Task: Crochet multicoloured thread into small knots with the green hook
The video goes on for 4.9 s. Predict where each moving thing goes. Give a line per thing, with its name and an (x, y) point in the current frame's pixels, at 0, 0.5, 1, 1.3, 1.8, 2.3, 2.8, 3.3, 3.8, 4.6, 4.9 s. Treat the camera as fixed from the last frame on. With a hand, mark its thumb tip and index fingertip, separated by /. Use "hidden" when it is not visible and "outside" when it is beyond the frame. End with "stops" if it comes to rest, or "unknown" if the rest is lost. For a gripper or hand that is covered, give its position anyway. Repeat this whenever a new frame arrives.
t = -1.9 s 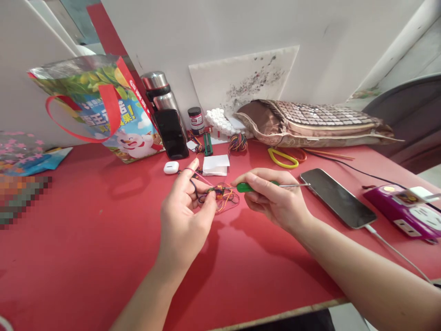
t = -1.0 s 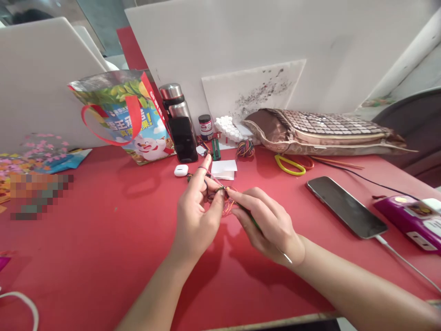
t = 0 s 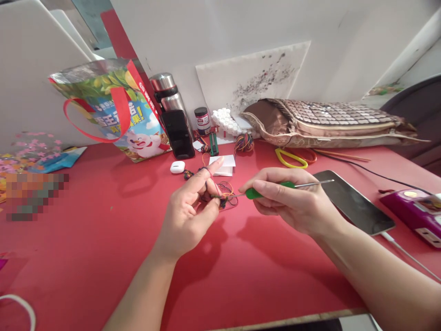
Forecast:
green crochet hook: (270, 189) (263, 192) (249, 190) (254, 189) (255, 200) (252, 198) (253, 200) (252, 196) (255, 194) (268, 189) (270, 189)
left hand: (225, 196)/(229, 182) (231, 188)/(229, 168) (230, 186)/(217, 159) (234, 187)/(220, 161) (229, 186)/(218, 159) (230, 186)/(223, 169) (234, 187)/(225, 163) (233, 190)/(226, 170) (226, 188)/(218, 163) (222, 191)/(215, 162) (220, 193)/(216, 165)
right hand: (251, 183)/(251, 197) (252, 181)/(240, 192) (245, 177)/(228, 178) (248, 177)/(230, 175) (245, 195)/(228, 192) (243, 196)/(229, 187) (242, 194)/(232, 188) (243, 195)/(230, 183) (251, 183)/(235, 184) (258, 179)/(246, 183) (259, 180)/(249, 186)

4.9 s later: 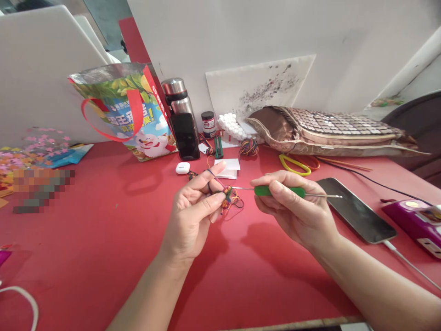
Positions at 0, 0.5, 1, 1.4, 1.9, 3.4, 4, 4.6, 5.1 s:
green crochet hook: (279, 191) (281, 194) (282, 195) (282, 195) (267, 191) (262, 190) (261, 201) (277, 191) (285, 188)
multicoloured thread crochet piece: (228, 198) (227, 203) (226, 205) (226, 209) (237, 198) (234, 195) (238, 195) (245, 210) (244, 207)
left hand: (230, 193)/(226, 166) (228, 198)/(232, 173) (229, 203)/(236, 174) (227, 207)/(240, 181) (240, 193)/(235, 171) (238, 188)/(219, 157) (243, 189)/(227, 159) (253, 205)/(242, 165) (248, 205)/(235, 164)
right hand: (268, 182)/(258, 188) (270, 185)/(260, 190) (270, 187)/(260, 193) (269, 188)/(259, 195) (261, 181)/(251, 186) (254, 182)/(243, 179) (249, 198)/(239, 179) (267, 175)/(260, 193) (272, 175)/(264, 191)

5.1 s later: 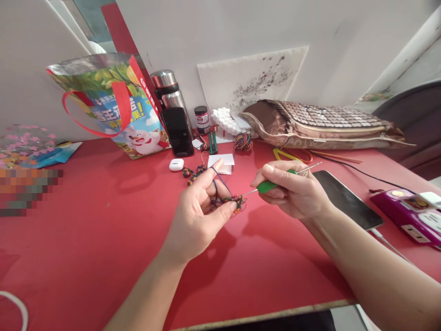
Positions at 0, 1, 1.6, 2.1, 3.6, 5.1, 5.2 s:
green crochet hook: (276, 181) (270, 181) (259, 190) (262, 202) (284, 184) (251, 224) (254, 221)
multicoloured thread crochet piece: (236, 202) (233, 196) (233, 194) (236, 195) (243, 212) (222, 193) (222, 194)
left hand: (240, 199)/(228, 159) (238, 194)/(222, 158) (241, 193)/(218, 158) (247, 193)/(232, 169) (253, 212)/(236, 168) (227, 184)/(211, 153) (227, 184)/(212, 152)
right hand: (263, 169)/(256, 185) (260, 163)/(252, 181) (249, 179)/(238, 185) (252, 199)/(236, 187) (274, 155)/(263, 190) (230, 207)/(222, 199) (233, 207)/(225, 200)

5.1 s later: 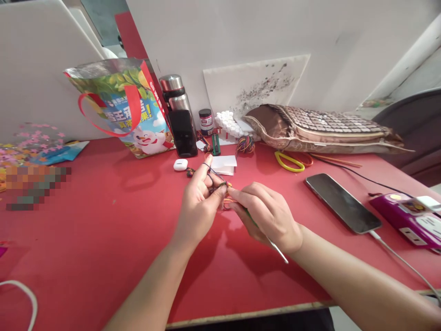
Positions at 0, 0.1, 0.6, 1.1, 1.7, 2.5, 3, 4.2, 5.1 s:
green crochet hook: (254, 221) (256, 217) (271, 205) (282, 184) (265, 185) (264, 187) (257, 183) (256, 183) (263, 182)
multicoloured thread crochet piece: (226, 191) (226, 192) (229, 193) (236, 195) (232, 187) (236, 193) (232, 187) (231, 187) (236, 189)
left hand: (231, 182)/(216, 154) (231, 183)/(216, 152) (232, 186)/(222, 152) (239, 193)/(240, 161) (236, 183)/(223, 151) (241, 188)/(229, 158) (232, 180)/(224, 157) (235, 180)/(223, 157) (238, 184)/(224, 156)
right hand: (233, 204)/(226, 197) (236, 204)/(229, 197) (251, 199)/(240, 203) (257, 178)/(262, 191) (257, 179)/(247, 181) (254, 182)/(249, 185) (252, 175)/(248, 181) (250, 176)/(244, 181) (255, 178)/(248, 179)

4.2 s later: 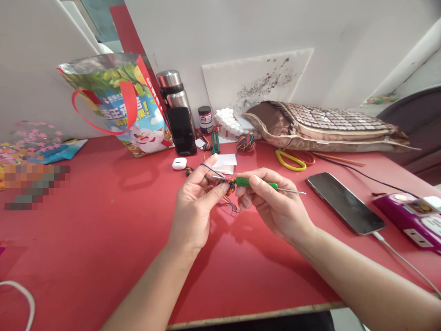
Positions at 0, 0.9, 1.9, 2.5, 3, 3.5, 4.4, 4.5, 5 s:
green crochet hook: (256, 184) (263, 183) (259, 183) (258, 184) (254, 190) (253, 193) (262, 187) stops
right hand: (249, 177)/(243, 181) (255, 178)/(247, 180) (253, 176)/(240, 173) (251, 176)/(240, 172) (246, 183)/(235, 173) (242, 190)/(228, 180) (255, 183)/(243, 176) stops

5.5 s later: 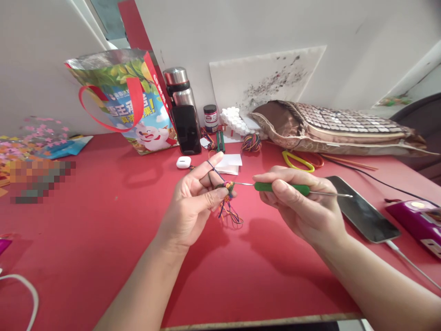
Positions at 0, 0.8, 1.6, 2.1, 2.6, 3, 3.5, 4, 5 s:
green crochet hook: (282, 188) (287, 189) (265, 184) (262, 184) (266, 195) (262, 181) (252, 181) (116, 127) (257, 185)
multicoloured thread crochet piece: (229, 190) (233, 208) (235, 184) (239, 188) (235, 196) (239, 187) (227, 187) (105, 151) (230, 182)
left hand: (234, 188)/(225, 155) (232, 209)/(243, 174) (240, 182)/(223, 149) (245, 186)/(225, 151) (243, 191)/(226, 153) (247, 185)/(229, 155) (237, 176)/(226, 172) (105, 138)/(85, 129) (249, 190)/(235, 180)
right hand: (271, 184)/(260, 179) (284, 182)/(269, 187) (261, 174)/(249, 175) (262, 173)/(249, 174) (261, 194)/(252, 196) (260, 172)/(249, 175) (239, 200)/(225, 172) (288, 193)/(293, 201) (243, 180)/(232, 173)

